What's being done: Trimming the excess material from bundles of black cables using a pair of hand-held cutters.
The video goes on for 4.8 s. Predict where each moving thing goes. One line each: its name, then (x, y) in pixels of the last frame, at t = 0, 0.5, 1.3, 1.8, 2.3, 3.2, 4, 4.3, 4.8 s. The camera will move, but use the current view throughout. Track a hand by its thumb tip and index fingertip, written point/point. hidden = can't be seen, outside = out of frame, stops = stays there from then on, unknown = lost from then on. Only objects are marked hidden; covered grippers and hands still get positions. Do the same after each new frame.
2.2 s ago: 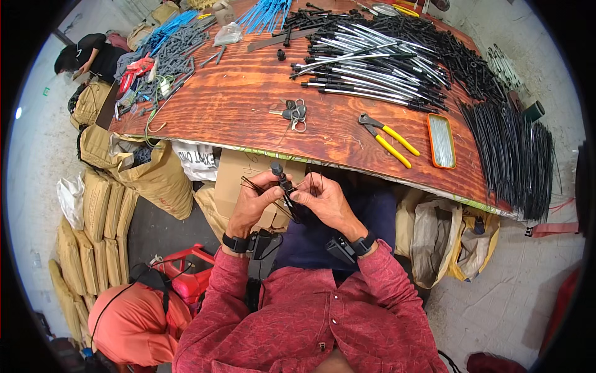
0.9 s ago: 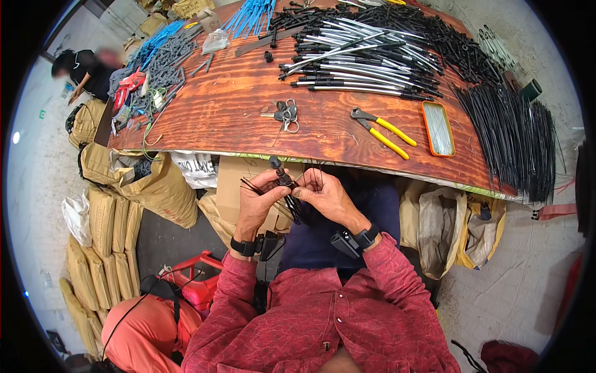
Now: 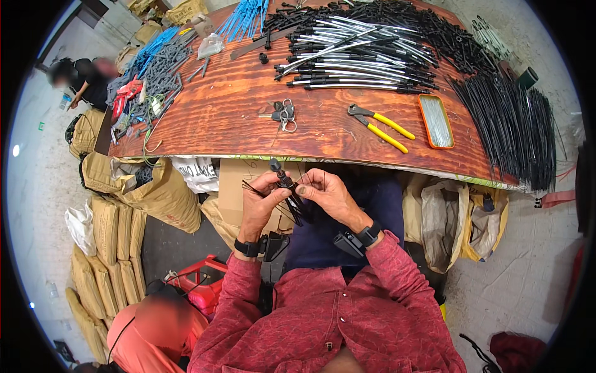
black bundle of thin ribs on a shaft: (290, 192) (291, 190) (293, 187) (290, 190) (288, 197) (306, 187) stops
left hand: (288, 193)/(284, 174) (288, 190)/(283, 170) (292, 183)/(288, 169) (285, 189)/(282, 172) (283, 198)/(283, 181) (302, 184)/(303, 168) stops
right hand: (298, 190)/(301, 188) (296, 187)/(303, 189) (298, 183)/(300, 184) (296, 186)/(298, 185) (292, 195)/(297, 193) (312, 189)/(312, 181) stops

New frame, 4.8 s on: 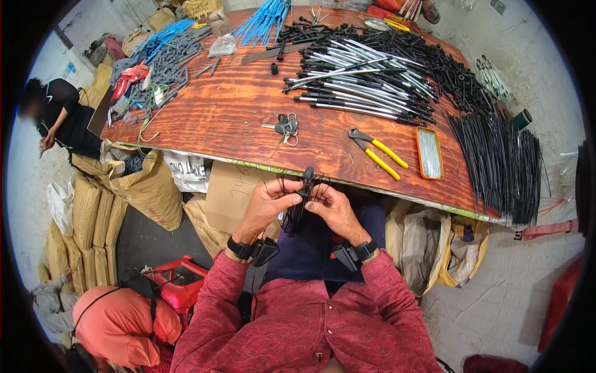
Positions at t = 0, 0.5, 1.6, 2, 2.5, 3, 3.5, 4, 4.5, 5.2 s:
black bundle of thin ribs on a shaft: (301, 200) (303, 200) (304, 203) (302, 203) (300, 202) (306, 206) (302, 205) (296, 217) (292, 200) (290, 202)
left hand: (298, 196)/(300, 185) (303, 199)/(304, 185) (305, 204)/(307, 186) (300, 200)/(303, 186) (297, 199)/(302, 186) (301, 202)/(305, 191) (295, 202)/(306, 174) (288, 214)/(309, 190) (289, 206)/(297, 187) (287, 201)/(290, 181)
right hand: (307, 205)/(308, 196) (307, 206)/(306, 195) (306, 206)/(302, 198) (304, 208)/(301, 201) (303, 208)/(300, 195) (308, 213)/(302, 202) (304, 210)/(293, 202) (300, 222)/(290, 217) (298, 204)/(286, 200) (306, 188)/(299, 181)

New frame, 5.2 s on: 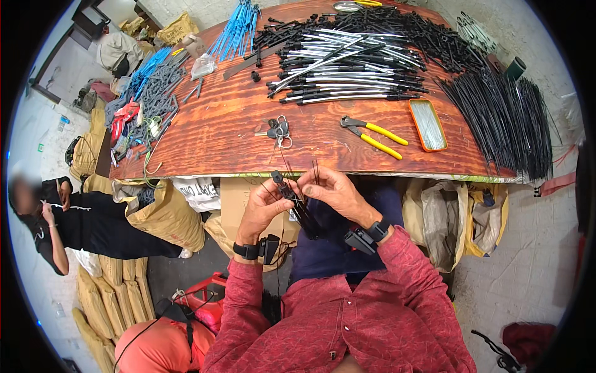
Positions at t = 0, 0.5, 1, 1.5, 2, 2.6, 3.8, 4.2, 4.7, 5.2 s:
black bundle of thin ribs on a shaft: (296, 203) (294, 205) (297, 203) (299, 203) (304, 202) (309, 198) (298, 206) (297, 208) (300, 203) (305, 204)
left hand: (293, 204)/(292, 183) (292, 205)/(289, 186) (295, 200)/(293, 183) (300, 198)/(300, 185) (307, 199)/(308, 186) (315, 194)/(314, 188) (300, 201)/(299, 199) (299, 204)/(298, 201) (302, 201)/(303, 196) (312, 201)/(316, 196)
right hand: (308, 187)/(300, 181) (302, 202)/(304, 199) (304, 202)/(311, 197) (304, 201)/(318, 198) (314, 198)/(317, 184) (321, 193)/(328, 181) (497, 351)/(482, 358) (470, 354)/(458, 365) (436, 324)/(429, 338) (379, 151)/(381, 138)

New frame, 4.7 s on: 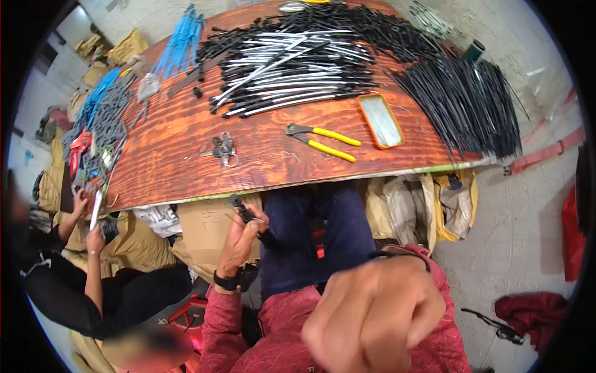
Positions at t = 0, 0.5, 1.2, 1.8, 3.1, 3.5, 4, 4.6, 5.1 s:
black bundle of thin ribs on a shaft: (254, 224) (261, 224) (267, 217) (273, 211) (256, 224) (255, 224) (257, 227) (254, 221) (254, 221)
yellow-handled cutters: (319, 140) (313, 141) (328, 160) (296, 201) (304, 227) (295, 225) (296, 229) (291, 228) (291, 223)
left hand: (256, 221)/(257, 215) (266, 220)/(271, 213) (275, 222)/(281, 216) (279, 212)/(285, 201) (257, 221)/(268, 202) (258, 223)/(266, 203) (258, 228)/(266, 208) (254, 222)/(262, 204) (256, 222)/(263, 204)
right hand: (401, 358)/(396, 369) (331, 158)/(331, 145) (321, 170)/(323, 180) (282, 218)/(281, 208) (327, 238)/(303, 227) (315, 237)/(291, 222) (310, 238)/(286, 227) (309, 241)/(282, 226) (312, 233)/(285, 217)

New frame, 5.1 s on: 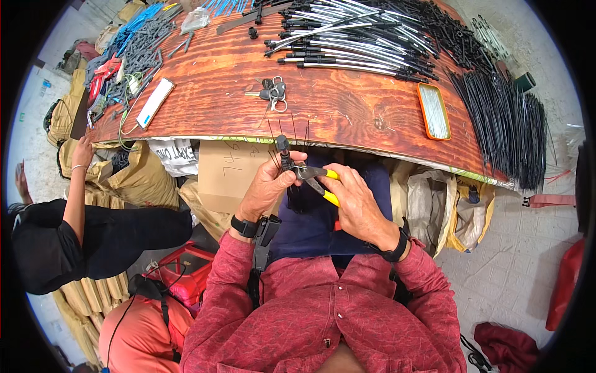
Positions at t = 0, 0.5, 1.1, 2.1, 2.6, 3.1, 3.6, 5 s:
black bundle of thin ribs on a shaft: (289, 173) (294, 173) (302, 176) (295, 175) (297, 184) (306, 168) (309, 185) (300, 175)
yellow-handled cutters: (327, 184) (333, 187) (340, 207) (335, 197) (336, 210) (348, 185) (347, 200) (340, 199)
left hand: (292, 174)/(301, 158) (298, 176)/(308, 161) (309, 180)/(316, 168) (300, 175)/(304, 162) (302, 188)/(309, 173) (314, 168)/(321, 155) (315, 189)/(325, 173) (301, 178)/(312, 161)
right hand: (344, 200)/(323, 176) (339, 200)/(333, 187) (340, 230)/(348, 226) (347, 205)/(342, 203) (348, 202)/(332, 237) (348, 206)/(360, 179) (344, 210)/(358, 205) (347, 213)/(330, 204)

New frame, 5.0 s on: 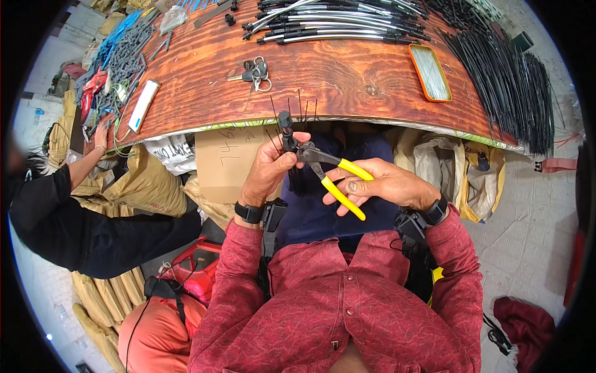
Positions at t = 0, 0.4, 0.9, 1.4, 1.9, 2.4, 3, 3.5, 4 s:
black bundle of thin ribs on a shaft: (292, 153) (293, 152) (290, 151) (292, 150) (314, 148) (256, 146) (188, 100) (221, 60) (188, 77)
yellow-handled cutters: (336, 173) (339, 170) (332, 168) (337, 161) (364, 158) (365, 98) (359, 84) (363, 82) (357, 88)
left hand: (293, 155)/(304, 136) (296, 154)/(307, 134) (289, 152)/(304, 134) (294, 149)/(306, 132) (326, 148)/(334, 130) (245, 126)/(256, 108) (195, 53)/(195, 59) (224, 35)/(219, 29) (229, 34)/(220, 24)
right hand: (346, 187)/(328, 179) (347, 182)/(333, 177) (333, 182)/(324, 184) (336, 174)/(336, 179) (363, 173)/(374, 170) (374, 117)/(380, 99) (378, 102)/(374, 79) (376, 101)/(371, 79) (386, 99)/(381, 78)

